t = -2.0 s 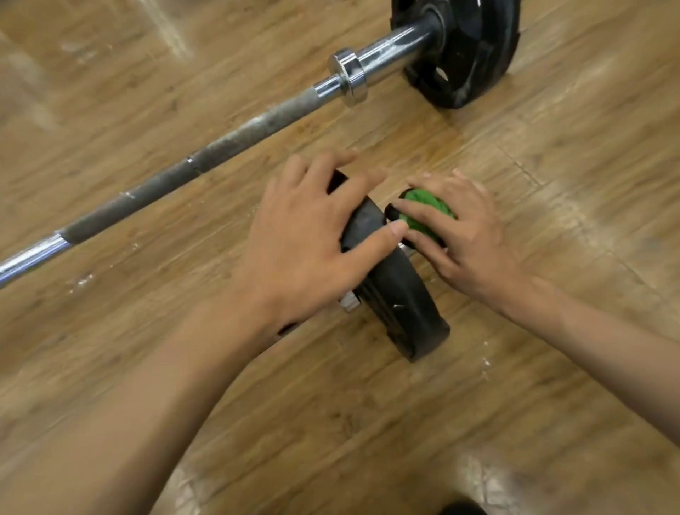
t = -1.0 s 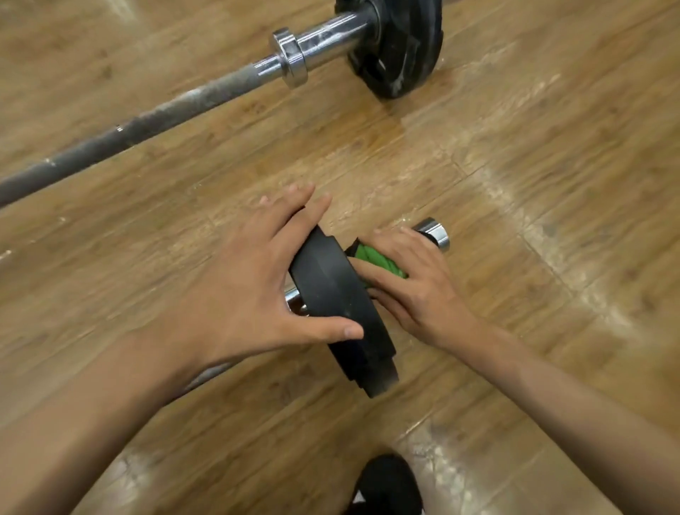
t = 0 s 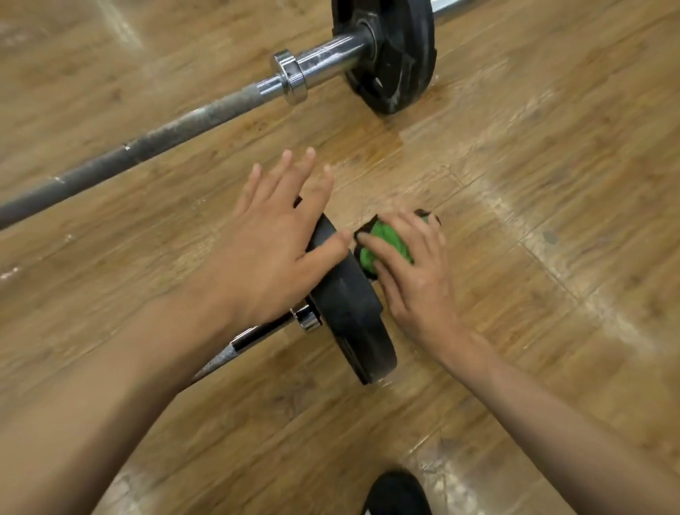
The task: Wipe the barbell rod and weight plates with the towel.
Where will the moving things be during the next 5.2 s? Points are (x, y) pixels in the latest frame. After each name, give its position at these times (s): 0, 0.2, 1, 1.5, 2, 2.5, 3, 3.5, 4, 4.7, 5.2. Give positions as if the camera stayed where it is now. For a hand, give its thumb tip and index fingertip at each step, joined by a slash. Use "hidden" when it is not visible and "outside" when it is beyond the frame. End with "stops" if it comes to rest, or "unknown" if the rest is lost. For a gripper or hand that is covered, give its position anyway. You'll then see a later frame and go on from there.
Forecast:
green towel with black trim: (385, 242) (399, 218) (368, 184) (353, 214) (384, 233) (407, 250) (390, 283) (409, 289) (436, 304) (427, 283) (365, 235)
chrome barbell with black plates: (340, 292) (327, 276) (304, 232) (313, 249) (328, 281) (351, 308) (358, 327) (374, 357) (387, 378) (374, 348) (332, 273)
left hand: (345, 226)/(329, 164) (340, 212)/(311, 163) (300, 163)/(288, 139) (324, 198)/(297, 149) (323, 241)/(315, 183) (369, 325)/(364, 237) (352, 308)/(338, 224) (397, 416)/(391, 290) (417, 419)/(392, 287) (397, 380)/(394, 284) (350, 254)/(335, 186)
right hand: (378, 253)/(367, 228) (398, 222)/(390, 197) (363, 197)/(356, 166) (353, 228)/(337, 190) (387, 241)/(374, 209) (417, 242)/(404, 211) (387, 304)/(371, 260) (409, 293)/(399, 262) (438, 304)/(428, 271) (423, 289)/(415, 257) (355, 253)/(343, 222)

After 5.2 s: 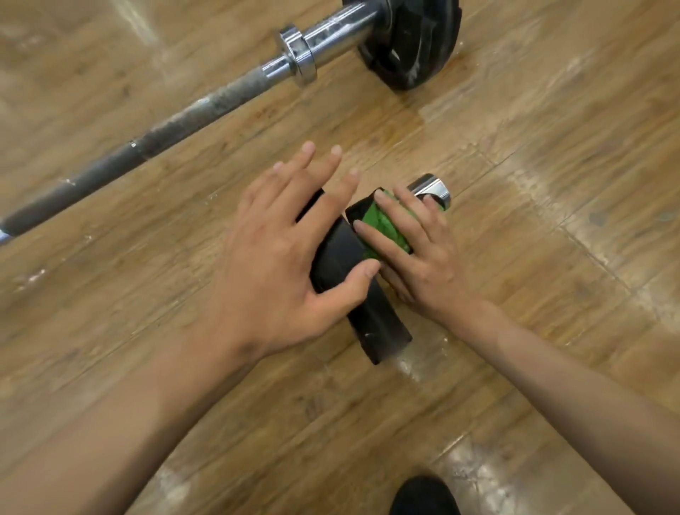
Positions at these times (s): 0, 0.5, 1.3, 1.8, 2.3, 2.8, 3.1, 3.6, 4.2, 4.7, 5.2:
green towel with black trim: (382, 225) (377, 167) (398, 226) (447, 291) (562, 167) hidden hidden hidden hidden hidden outside
chrome barbell with black plates: (345, 271) (318, 229) (372, 284) (410, 332) (447, 397) (447, 500) (447, 500) (447, 500) (447, 500) (447, 500) hidden
left hand: (365, 249)/(345, 173) (329, 187)/(305, 130) (363, 260)/(356, 206) (426, 397)/(419, 286) (423, 390)/(402, 264) unknown
right hand: (372, 246)/(357, 212) (378, 174)/(366, 138) (394, 213)/(397, 201) (430, 304)/(425, 262) (495, 175)/(549, 133) unknown

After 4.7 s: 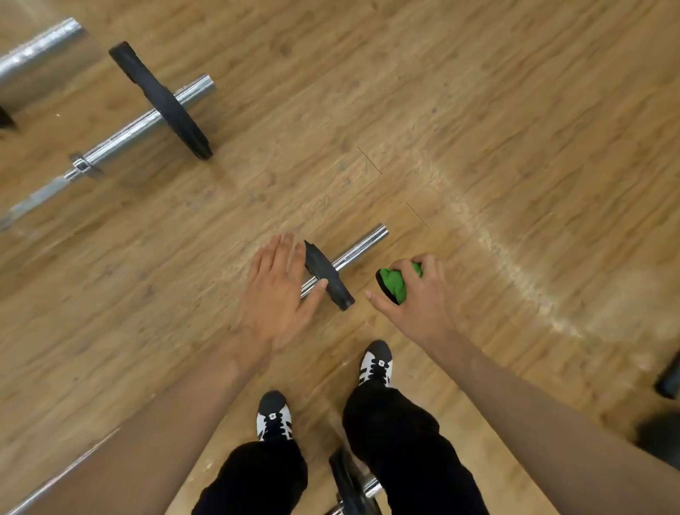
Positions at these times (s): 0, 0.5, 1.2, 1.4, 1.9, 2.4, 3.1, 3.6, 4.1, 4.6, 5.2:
green towel with black trim: (395, 282) (359, 269) (344, 256) (338, 252) (350, 234) (362, 226) (337, 251) (339, 255) (333, 257) (332, 249) (344, 229)
chrome barbell with black plates: (326, 276) (326, 276) (325, 270) (323, 271) (320, 269) (320, 268) (324, 275) (325, 277) (323, 273) (317, 266) (312, 259)
left hand: (322, 278)/(297, 244) (351, 275)/(323, 246) (341, 258)/(314, 229) (339, 255)/(316, 226) (337, 250)/(312, 229) (335, 251)/(312, 230) (345, 270)/(327, 245) (347, 273)/(332, 249) (342, 265)/(327, 240) (335, 253)/(320, 225) (332, 251)/(317, 231)
right hand: (368, 293)/(392, 275) (357, 275)/(356, 261) (347, 262)/(337, 246) (335, 262)/(328, 243) (349, 237)/(348, 220) (362, 229)/(360, 214) (329, 259)/(325, 249) (334, 262)/(330, 250) (333, 261)/(328, 247) (331, 256)/(328, 239) (342, 230)/(342, 215)

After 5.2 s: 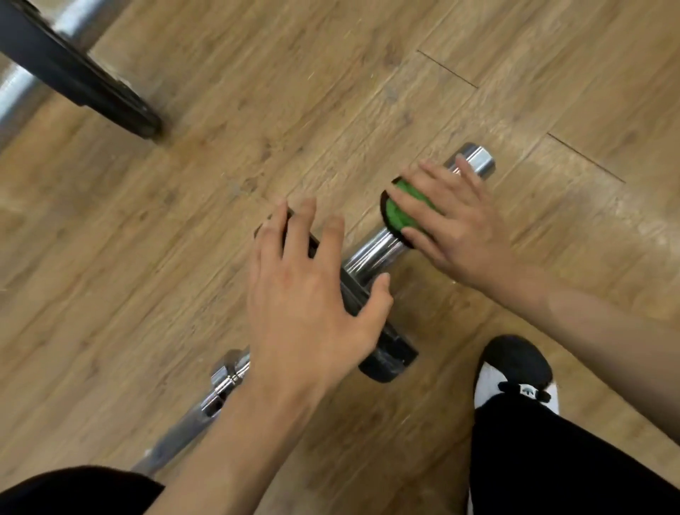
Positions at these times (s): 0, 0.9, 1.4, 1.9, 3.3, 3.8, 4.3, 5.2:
green towel with black trim: (406, 207) (338, 208) (335, 216) (355, 240) (492, 218) (481, 213) (488, 200) (374, 237)
chrome barbell with black plates: (342, 289) (303, 260) (310, 265) (336, 285) (389, 341) (382, 337) (376, 332) (345, 292)
left hand: (373, 268)/(329, 219) (311, 194)/(286, 156) (320, 213)/(284, 169) (366, 255)/(320, 205) (418, 320)/(385, 269) (407, 303)/(373, 254) (392, 278)/(363, 236) (376, 286)/(366, 253)
right hand: (403, 211)/(398, 174) (337, 219)/(323, 183) (340, 230)/(323, 200) (360, 251)/(344, 221) (480, 214)/(480, 206) (472, 201)/(467, 201) (484, 189)/(473, 181) (357, 264)/(341, 238)

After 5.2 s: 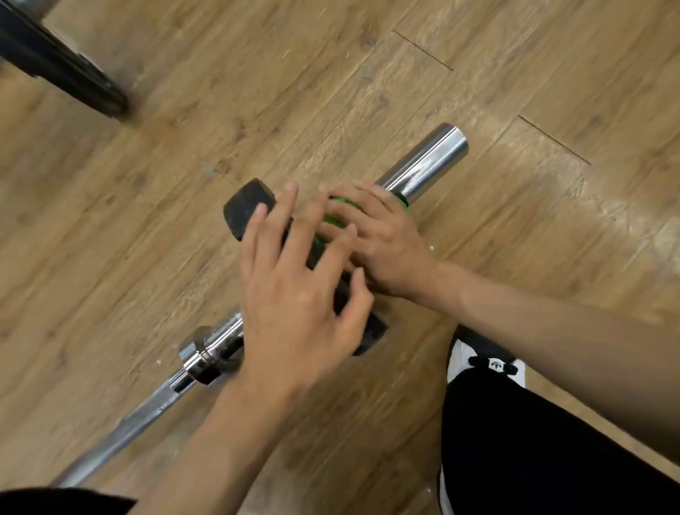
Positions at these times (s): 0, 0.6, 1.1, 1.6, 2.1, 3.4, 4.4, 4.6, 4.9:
green towel with black trim: (345, 214) (329, 204) (321, 203) (345, 205) (390, 214) (428, 226) (374, 217) (365, 204) (365, 166)
chrome barbell with black plates: (313, 265) (291, 248) (295, 247) (303, 266) (326, 293) (352, 313) (328, 293) (330, 282) (278, 327)
left hand: (344, 259)/(335, 227) (299, 221)/(292, 179) (307, 222)/(293, 177) (311, 220)/(294, 181) (342, 258)/(324, 206) (363, 277)/(358, 238) (331, 223)/(328, 203) (322, 212)/(324, 180) (259, 140)/(258, 114)
right hand: (328, 241)/(313, 215) (325, 220)/(302, 194) (315, 229)/(293, 197) (318, 225)/(314, 207) (357, 227)/(360, 221) (412, 218)/(419, 211) (343, 222)/(366, 206) (332, 194)/(367, 189) (322, 162)/(370, 146)

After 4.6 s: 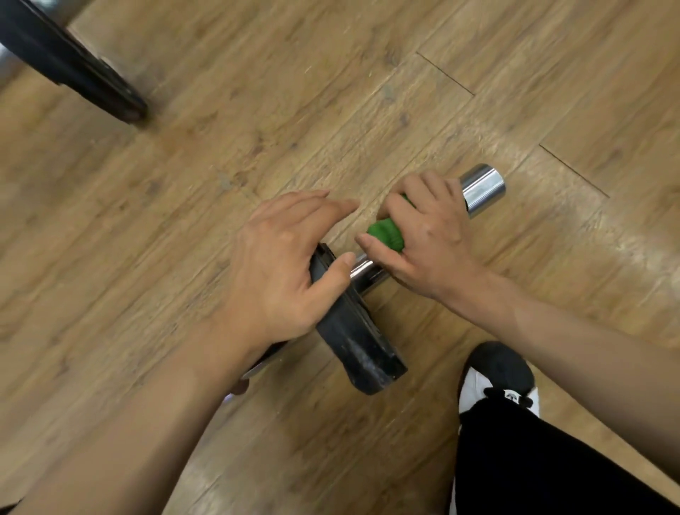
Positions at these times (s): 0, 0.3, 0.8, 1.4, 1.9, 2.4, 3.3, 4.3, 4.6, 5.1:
green towel with black trim: (390, 233) (396, 198) (148, 391) hidden (251, 456) (274, 385) (246, 376) (260, 390) (270, 359) (257, 397)
chrome barbell with black plates: (340, 297) (286, 342) (286, 342) (286, 342) (286, 342) (305, 344) (300, 328) stops
left hand: (353, 246)/(351, 208) (297, 176)/(291, 142) unknown
right hand: (359, 222)/(391, 216) (354, 193)/(401, 177) unknown

